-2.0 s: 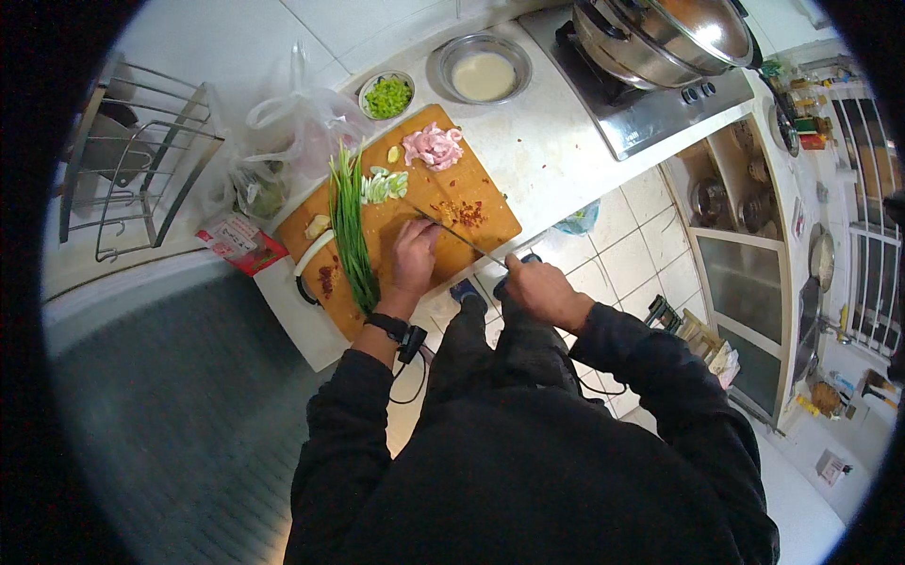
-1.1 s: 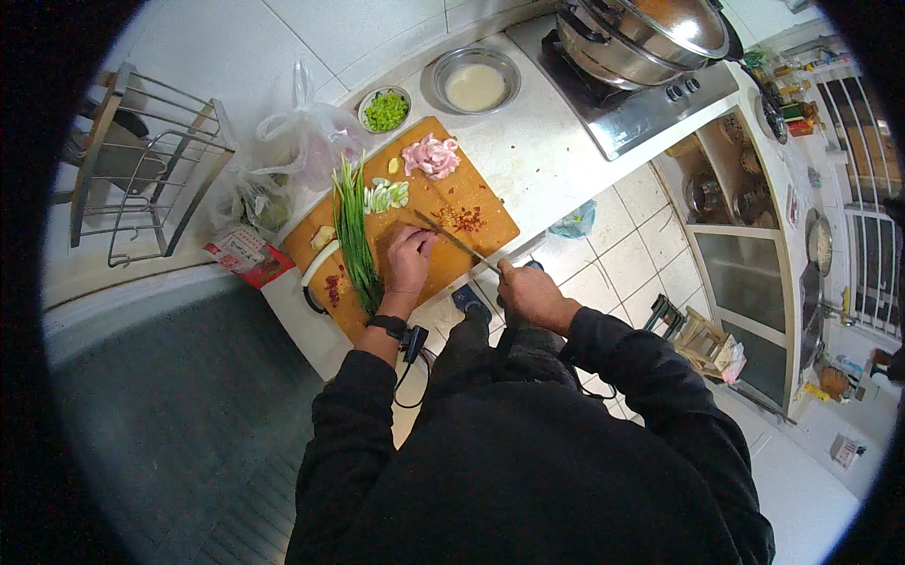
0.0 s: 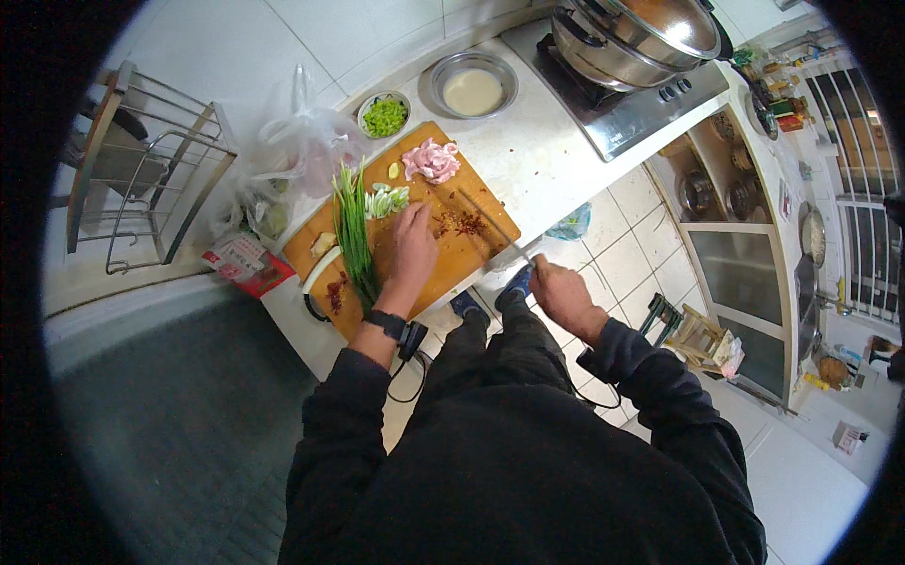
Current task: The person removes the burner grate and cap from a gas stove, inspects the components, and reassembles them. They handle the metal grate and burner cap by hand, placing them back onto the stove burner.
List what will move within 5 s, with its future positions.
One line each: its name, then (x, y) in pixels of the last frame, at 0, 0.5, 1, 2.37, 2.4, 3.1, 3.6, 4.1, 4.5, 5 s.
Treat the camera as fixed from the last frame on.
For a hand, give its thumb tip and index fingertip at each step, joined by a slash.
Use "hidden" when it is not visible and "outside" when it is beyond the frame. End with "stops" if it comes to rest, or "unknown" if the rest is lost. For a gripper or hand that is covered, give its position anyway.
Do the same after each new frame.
cleaver with wooden handle: (502, 236) (487, 238) (483, 234) (514, 233) (511, 232) (472, 252) (462, 250) (498, 238) (478, 246) (527, 238)
dried red chili pepper: hidden hidden hidden (414, 254) (430, 245) (441, 239) (437, 243) (431, 235) hidden hidden
left hand: (427, 228)/(429, 208) (438, 233)/(444, 217) (447, 238)/(445, 232) (402, 256)/(399, 253) (426, 253)/(423, 250) (443, 249)/(442, 242) (442, 247)/(440, 243) (431, 237)/(426, 223) (435, 232)/(436, 218) (490, 254)/(479, 235)
right hand: (535, 280)/(538, 268) (535, 279)/(540, 270) (535, 276)/(538, 265) (550, 279)/(557, 273) (550, 280)/(556, 274) (522, 298)/(525, 282) (508, 293)/(512, 284) (535, 291)/(539, 279) (514, 292)/(518, 280) (542, 292)/(548, 286)

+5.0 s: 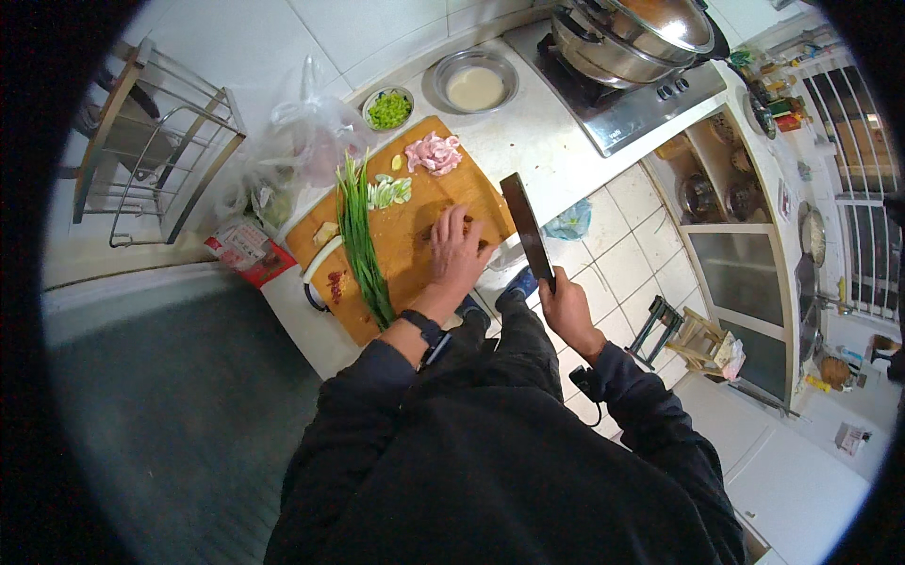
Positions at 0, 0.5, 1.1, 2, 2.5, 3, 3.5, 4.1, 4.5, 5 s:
cleaver with wooden handle: (527, 229) (516, 238) (518, 249) (529, 167) (517, 166) stops
left hand: (491, 245)/(479, 226) (450, 207)/(449, 202) (438, 245)/(450, 220) (431, 248)/(429, 224) (435, 236)/(427, 212) (405, 217)/(433, 222) (396, 221)/(414, 216) (431, 342)/(434, 349) (500, 341)/(500, 347) (573, 261)/(568, 270)
right hand: (542, 283)/(549, 278) (535, 284)/(539, 286) (544, 289)/(546, 302) (538, 189)/(548, 202) (534, 208)/(549, 191) (445, 216)/(440, 212) (510, 244)/(499, 237) (650, 357)/(643, 360) (676, 370)/(670, 370) (707, 344)/(700, 347)

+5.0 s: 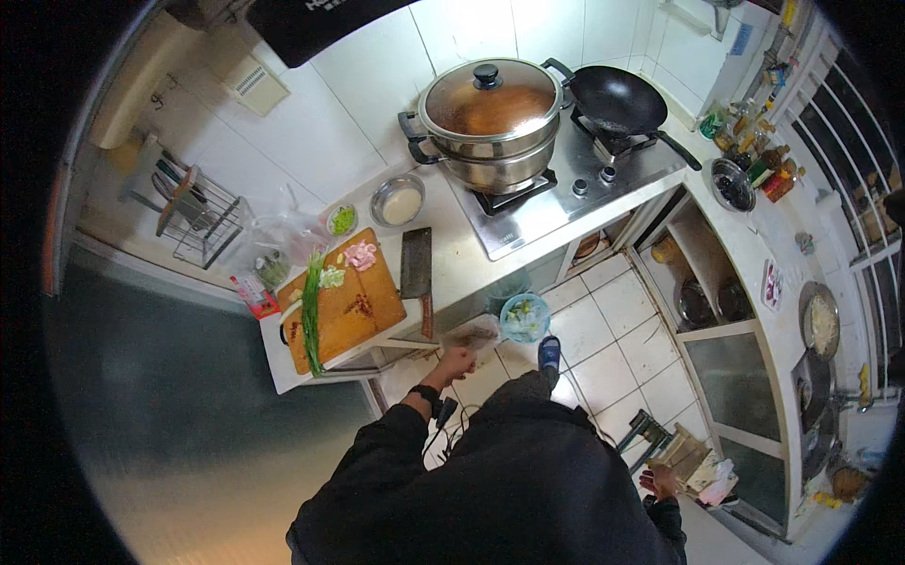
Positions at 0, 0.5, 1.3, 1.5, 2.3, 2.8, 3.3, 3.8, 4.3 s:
left hand: (476, 354)/(473, 362) (535, 294)/(530, 301) (662, 144)/(667, 156) (648, 150)/(651, 163) (624, 150)/(633, 178) (529, 344)/(517, 352) (527, 285)/(530, 295) (540, 310)/(541, 316) (534, 411)/(529, 415)
right hand: (656, 462)/(649, 465) (694, 363)/(687, 379) (748, 289)/(743, 298) (751, 283)/(747, 291) (747, 260)/(748, 275) (731, 267)/(728, 272) (728, 259)/(724, 266) (695, 213)/(699, 221) (592, 186)/(597, 174)

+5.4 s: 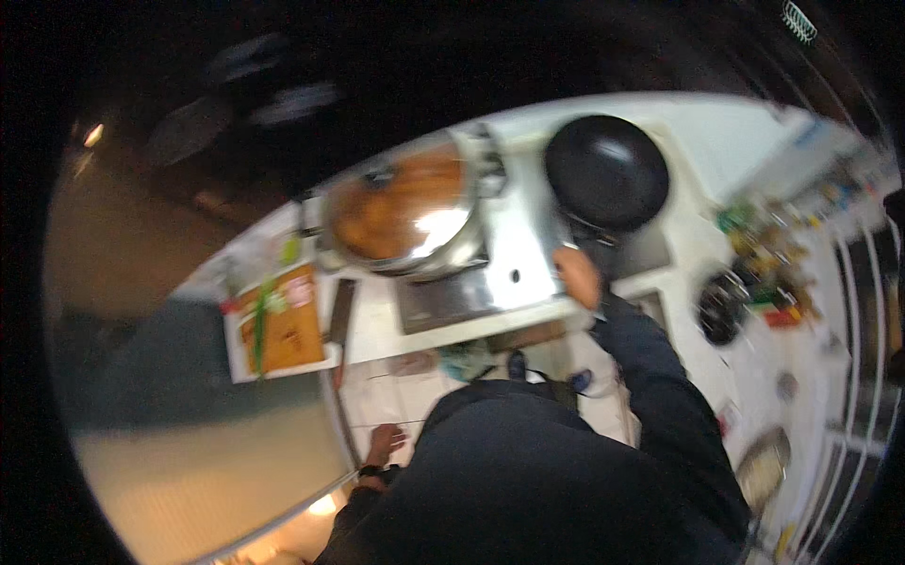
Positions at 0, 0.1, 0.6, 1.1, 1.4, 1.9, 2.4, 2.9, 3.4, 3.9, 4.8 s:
black stove knob: (561, 266) (566, 262) (560, 268) (563, 263) (555, 264) (551, 266) (554, 264) (556, 265) (556, 265) (541, 258) (544, 258)
left hand: (393, 425)/(399, 426) (401, 428)/(405, 428) (409, 434)/(414, 435) (412, 445)/(408, 450) (419, 403)/(420, 413) (416, 394)/(419, 404) (409, 400)/(413, 410) (419, 407)/(423, 417) (508, 322)/(498, 326) (544, 268)/(541, 262) (540, 273)/(548, 261)
right hand: (564, 272)/(561, 268) (564, 272)/(560, 263) (567, 272)/(562, 262) (561, 273)/(562, 272) (555, 272)/(552, 267) (549, 275)/(545, 259) (550, 274)/(552, 255) (663, 292)/(665, 294) (804, 245)/(804, 256) (803, 230)/(800, 247) (815, 243)/(818, 258)

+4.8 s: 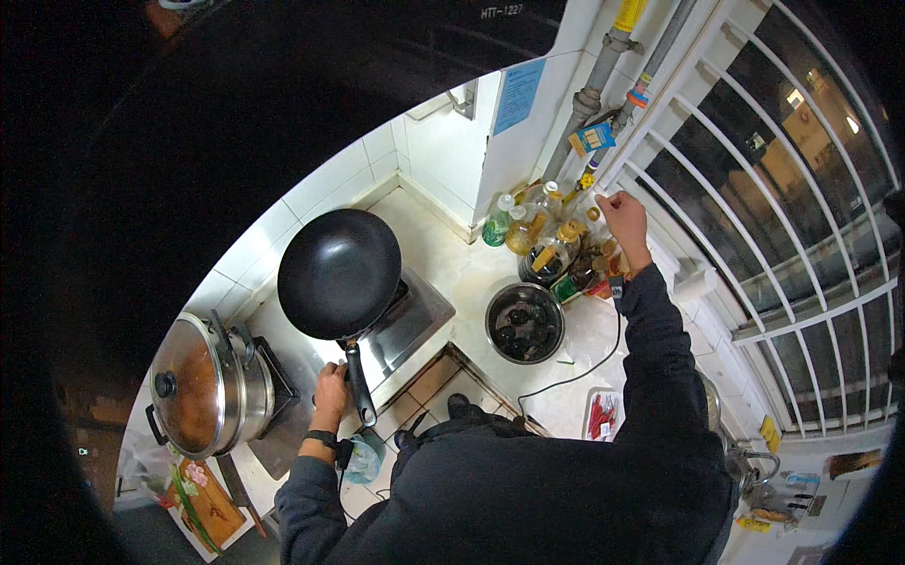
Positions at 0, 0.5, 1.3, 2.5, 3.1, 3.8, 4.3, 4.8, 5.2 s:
left hand: (342, 382)/(344, 367) (337, 371)/(331, 373) (334, 371)/(330, 371) (343, 401)/(338, 416) (329, 526)/(344, 543) (323, 509)/(318, 527) (349, 496)/(338, 513) (304, 395)/(333, 407) (339, 370)/(343, 381)
right hand: (596, 198)/(610, 208) (633, 243)/(638, 255) (640, 265)/(644, 280) (574, 325)/(581, 340) (418, 410)/(435, 407) (488, 502)/(496, 508) (497, 520)/(504, 525) (505, 516)/(512, 522) (505, 518)/(512, 523)

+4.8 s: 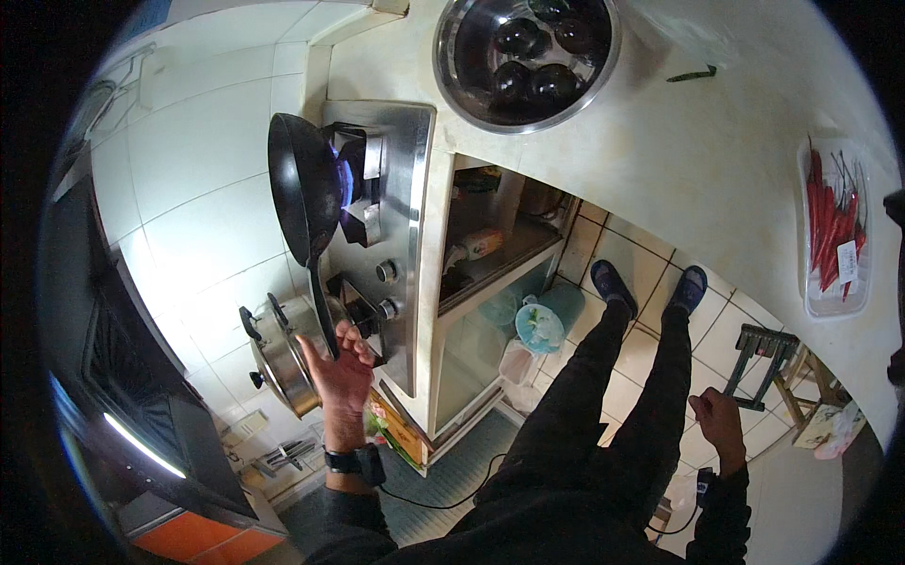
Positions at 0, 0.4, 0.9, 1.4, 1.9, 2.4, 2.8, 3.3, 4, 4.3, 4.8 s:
black wok: (304, 189) (304, 189) (281, 232) (345, 236) (394, 272) (449, 402) (451, 412) (440, 381) (439, 434) (448, 451) (419, 457)
dark chopstick: hidden hidden hidden hidden hidden hidden hidden hidden (344, 170) (371, 163) (354, 131)
left hand: (300, 336)/(344, 328) (303, 295)/(313, 305) (329, 406)/(330, 408) (388, 416)/(382, 398) (454, 445)/(455, 432) (546, 543)/(544, 548) (562, 537)/(560, 542) (536, 506)/(534, 511) (522, 521)/(517, 525) (545, 524)/(543, 523) (511, 531)/(510, 536)
right hand: (692, 401)/(702, 410) (690, 406)/(700, 413) (684, 402)/(699, 407) (786, 411)/(789, 413) unknown

